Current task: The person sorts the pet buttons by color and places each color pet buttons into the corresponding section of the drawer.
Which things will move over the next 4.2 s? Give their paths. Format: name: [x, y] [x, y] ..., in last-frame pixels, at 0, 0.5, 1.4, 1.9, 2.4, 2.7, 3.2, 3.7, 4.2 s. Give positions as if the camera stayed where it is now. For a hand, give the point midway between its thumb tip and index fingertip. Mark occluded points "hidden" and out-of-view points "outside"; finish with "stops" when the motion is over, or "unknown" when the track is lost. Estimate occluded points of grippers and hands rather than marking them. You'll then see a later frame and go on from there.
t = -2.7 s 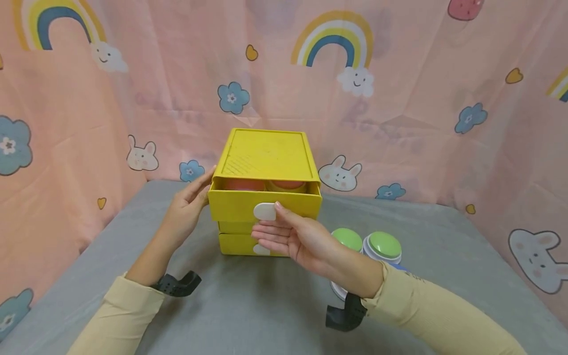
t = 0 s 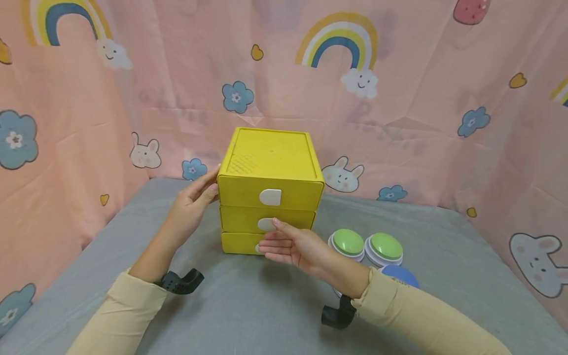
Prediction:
yellow drawer with white handle: [268, 220] [268, 220] [268, 220] [268, 220] [268, 221] [268, 225] [267, 232] [265, 238] [265, 246]
right hand: [277, 228] [278, 228] [277, 225] [276, 224] [276, 225] [277, 229] [275, 246] [274, 258] [273, 275]

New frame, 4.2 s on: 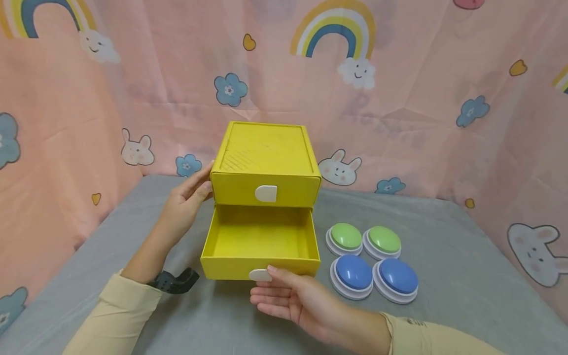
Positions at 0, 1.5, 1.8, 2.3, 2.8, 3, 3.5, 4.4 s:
yellow drawer with white handle: [261, 245] [261, 258] stops
right hand: [271, 273] [270, 306] [271, 319] [327, 314] [358, 233] [360, 228] [359, 229] [353, 235]

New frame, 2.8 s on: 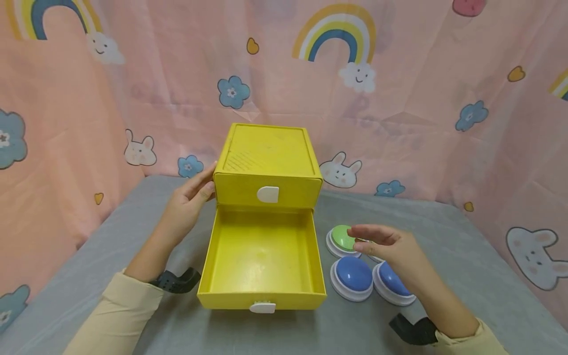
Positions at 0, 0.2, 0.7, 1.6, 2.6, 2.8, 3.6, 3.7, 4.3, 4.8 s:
green pet button: [343, 240] [343, 240] [343, 240] [345, 240] [348, 232] [350, 226] [348, 227] [346, 227] [329, 232] [303, 236]
right hand: [358, 235] [360, 229] [359, 231] [353, 237] [357, 228] [359, 222] [358, 219] [357, 219] [340, 224] [315, 228]

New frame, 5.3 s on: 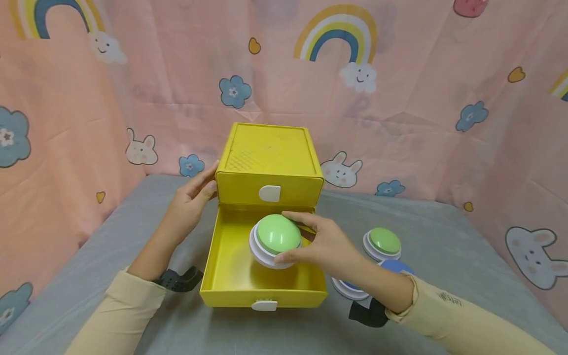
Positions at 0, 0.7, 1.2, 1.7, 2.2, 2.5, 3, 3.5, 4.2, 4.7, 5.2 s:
green pet button: [275, 240] [247, 248] [239, 258] [237, 262] stops
right hand: [287, 233] [258, 243] [248, 252] [247, 257] [247, 260] [249, 260] [270, 244] [312, 233] [349, 217] [375, 211] [390, 212]

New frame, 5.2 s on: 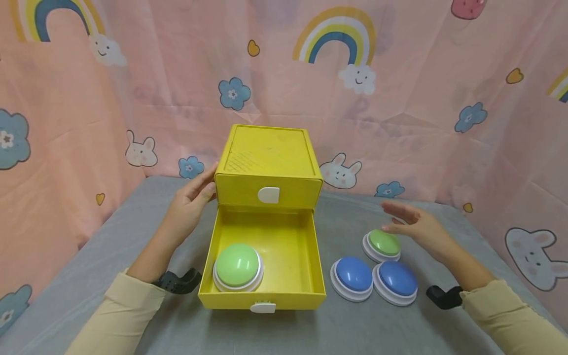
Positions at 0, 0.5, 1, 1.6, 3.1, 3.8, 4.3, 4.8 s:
green pet button: [382, 246] [382, 246] [382, 246] [382, 245] [365, 222] [348, 225] [336, 224] [317, 226]
right hand: [389, 213] [398, 220] [398, 231] [391, 236] [374, 216] [358, 215] [344, 216] [326, 217]

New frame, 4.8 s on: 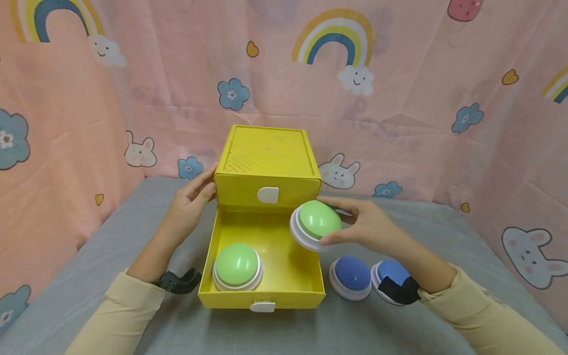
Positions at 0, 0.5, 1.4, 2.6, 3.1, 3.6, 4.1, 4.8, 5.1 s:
green pet button: [316, 225] [295, 228] [280, 239] stops
right hand: [325, 217] [305, 221] [288, 234] [287, 237] [288, 237] [288, 238] [291, 256] [288, 325] [283, 332]

